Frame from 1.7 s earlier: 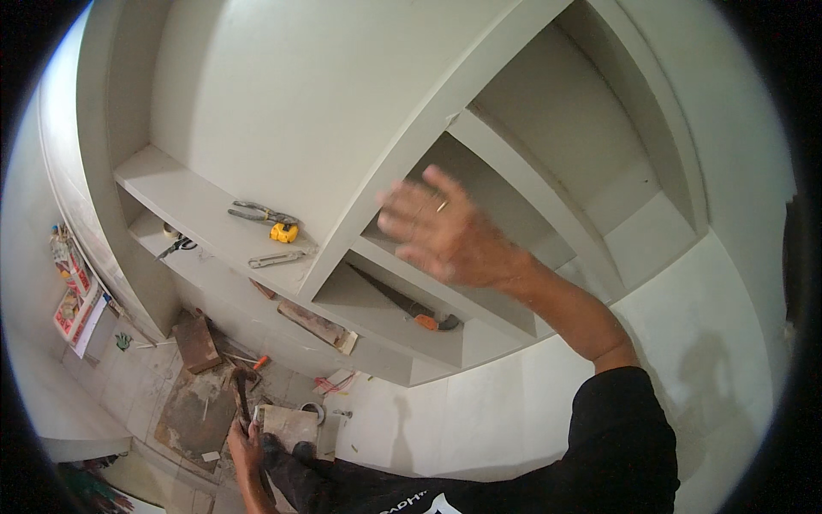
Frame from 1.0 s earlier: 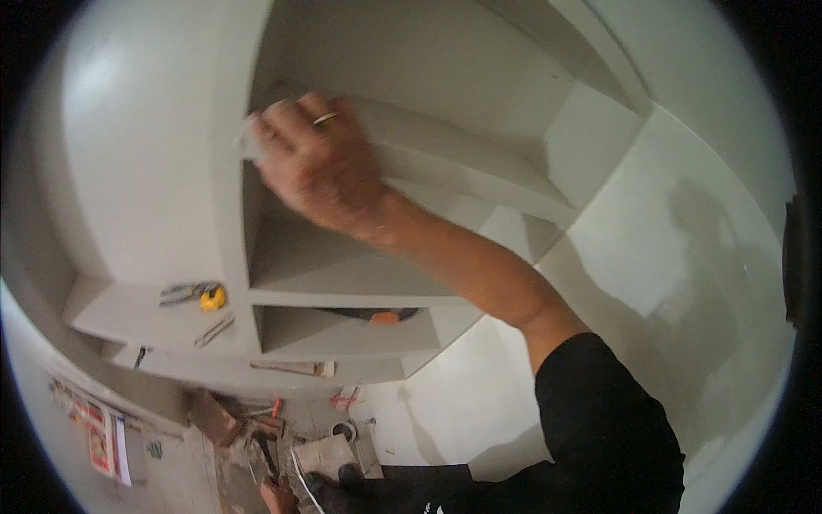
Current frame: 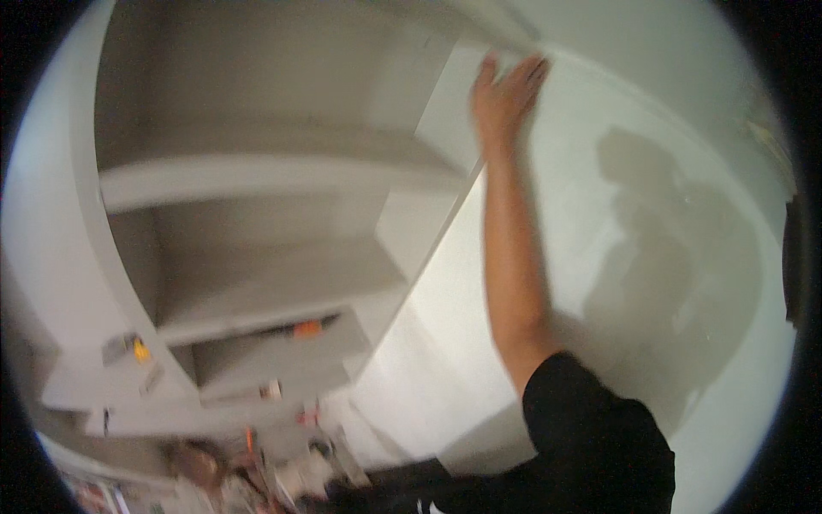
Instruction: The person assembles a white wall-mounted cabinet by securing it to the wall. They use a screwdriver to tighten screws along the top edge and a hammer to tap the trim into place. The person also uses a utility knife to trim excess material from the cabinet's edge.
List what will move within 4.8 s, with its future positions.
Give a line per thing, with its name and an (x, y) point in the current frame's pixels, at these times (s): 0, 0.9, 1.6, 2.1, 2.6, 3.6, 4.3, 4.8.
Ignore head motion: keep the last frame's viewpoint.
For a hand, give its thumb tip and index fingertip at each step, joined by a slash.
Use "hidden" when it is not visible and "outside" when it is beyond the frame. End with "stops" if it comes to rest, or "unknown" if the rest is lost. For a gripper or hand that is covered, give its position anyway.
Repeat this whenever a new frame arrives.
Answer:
claw hammer with wooden handle: (254, 481) (250, 492) (99, 399) (90, 372) (97, 388) stops
left hand: (272, 490)/(266, 493) (270, 496)/(272, 498) (107, 400)/(101, 404) (93, 381)/(84, 380) (173, 380)/(156, 366) (174, 377)/(168, 374) (147, 397)/(136, 393) (227, 454)/(220, 450)
right hand: (490, 59)/(538, 55) (534, 109)/(545, 90) unknown

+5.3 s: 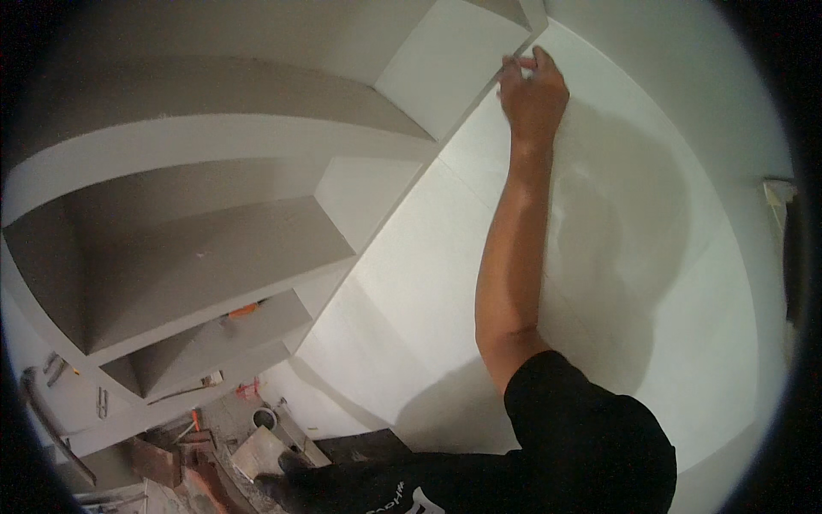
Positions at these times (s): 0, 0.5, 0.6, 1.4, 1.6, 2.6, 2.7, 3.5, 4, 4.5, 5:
silver utility knife: (103, 402) (103, 402) (103, 402) (103, 402) (103, 402) (157, 450) (204, 424) (535, 62) (544, 71) (549, 69) (542, 67)
left hand: (197, 452)/(199, 450) (219, 476)/(225, 479) (221, 482)/(227, 486) (235, 491)/(232, 489) (225, 488)/(225, 488) (158, 440)/(170, 443) (200, 422)/(209, 422) (434, 109)/(417, 98) (408, 156)/(402, 123) (362, 130)/(368, 112) (356, 128)/(364, 111)
right hand: (499, 60)/(523, 51) (496, 52)/(514, 49) (495, 54)/(516, 50) (499, 90)/(512, 93) (480, 84)/(492, 91) (463, 128)/(482, 115) (408, 166)/(422, 143) (543, 69)/(553, 56) (545, 70)/(555, 65) stops

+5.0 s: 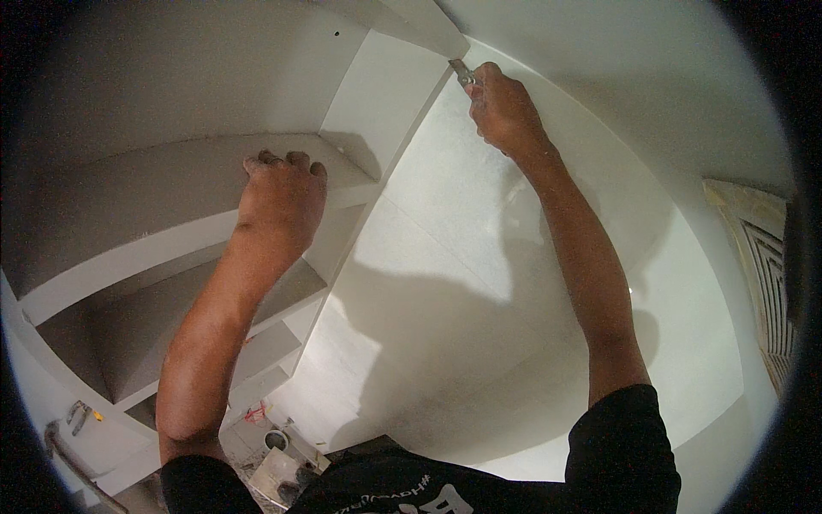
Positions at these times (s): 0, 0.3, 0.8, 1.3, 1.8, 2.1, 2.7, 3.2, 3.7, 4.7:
silver utility knife: (473, 90) (476, 92) (473, 87) (471, 84) (474, 86) (473, 92) (477, 100) (472, 80) (480, 69) (474, 72)
left hand: (296, 195)/(302, 175) (298, 196)/(303, 176) (293, 201)/(300, 179) (298, 197)/(299, 179) (300, 194)/(301, 179) (295, 196)/(297, 179) (296, 192)/(298, 179) (401, 76)/(398, 74) (430, 73)/(441, 56) (420, 92)/(440, 64)
right hand: (471, 90)/(482, 89) (472, 89)/(483, 87) (470, 89)/(476, 78) (468, 90)/(473, 84) (465, 87)/(467, 86) (465, 91)/(466, 90) (472, 94)/(469, 85) (470, 84)/(474, 83) (481, 76)/(488, 76) (475, 79)/(483, 76)

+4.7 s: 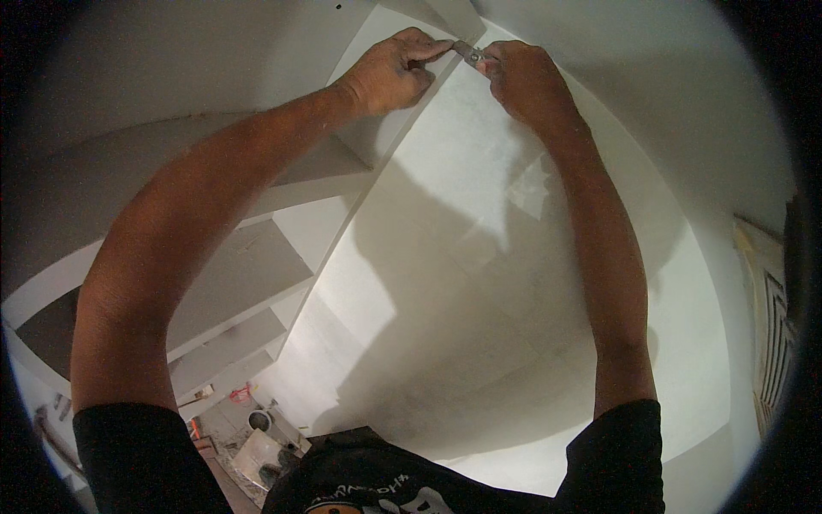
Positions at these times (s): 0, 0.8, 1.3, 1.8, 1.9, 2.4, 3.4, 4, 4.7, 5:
silver utility knife: (484, 63) (482, 63) (475, 61) (476, 61) (467, 64) (475, 65) (475, 69) (472, 82) (473, 72) (477, 70)
right hand: (485, 71)/(494, 68) (483, 75)/(492, 71) (475, 72)/(486, 71) (476, 71)/(485, 68) (474, 71)/(480, 66) (477, 68)/(483, 66) (474, 68)/(481, 77) (472, 79)/(473, 82) (475, 80)/(484, 81) (478, 71)/(486, 69)

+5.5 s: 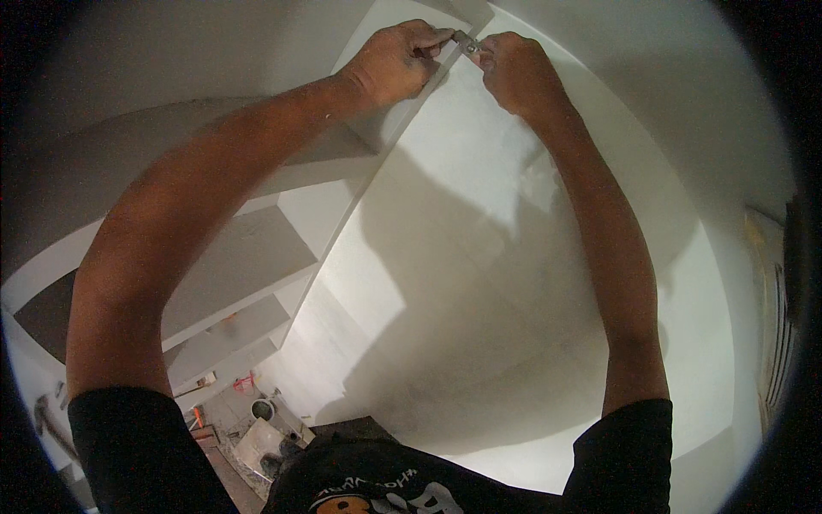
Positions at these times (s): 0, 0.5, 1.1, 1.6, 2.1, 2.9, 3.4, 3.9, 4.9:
silver utility knife: (477, 51) (476, 53) (474, 54) (470, 59) (471, 69) (475, 63) (468, 58) (465, 62) (473, 52)
left hand: (430, 64)/(450, 41) (427, 62)/(446, 42) (431, 62)/(448, 47) (428, 63)/(444, 46) (429, 56)/(438, 50) (400, 40)/(404, 35) (413, 64)/(450, 39) (420, 61)/(449, 43) (419, 58)/(449, 40)
right hand: (476, 60)/(489, 59) (472, 55)/(482, 58) (472, 61)/(484, 61) (471, 63)/(481, 69) (474, 71)/(480, 74) (473, 69)/(482, 66) (469, 67)/(479, 68) (470, 61)/(481, 64) (478, 58)/(486, 57)

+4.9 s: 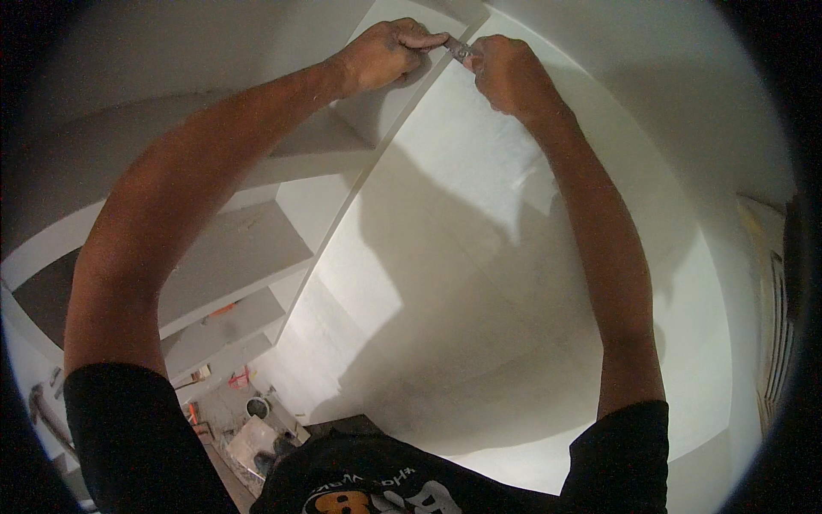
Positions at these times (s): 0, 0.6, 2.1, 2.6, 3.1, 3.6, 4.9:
silver utility knife: (469, 57) (476, 60) (478, 65) (470, 61) (423, 93) (484, 118) (455, 90)
left hand: (416, 62)/(446, 44) (423, 67)/(450, 51) (425, 66)/(443, 60) (431, 46)/(426, 51) (393, 36)/(400, 39) (433, 98)/(414, 82) (472, 123)/(435, 92)
right hand: (473, 62)/(481, 61) (476, 65)/(484, 62) (474, 69)/(483, 74) (467, 66)/(478, 68) (434, 96)/(443, 95) (473, 93)/(486, 108) (449, 81)/(462, 81)

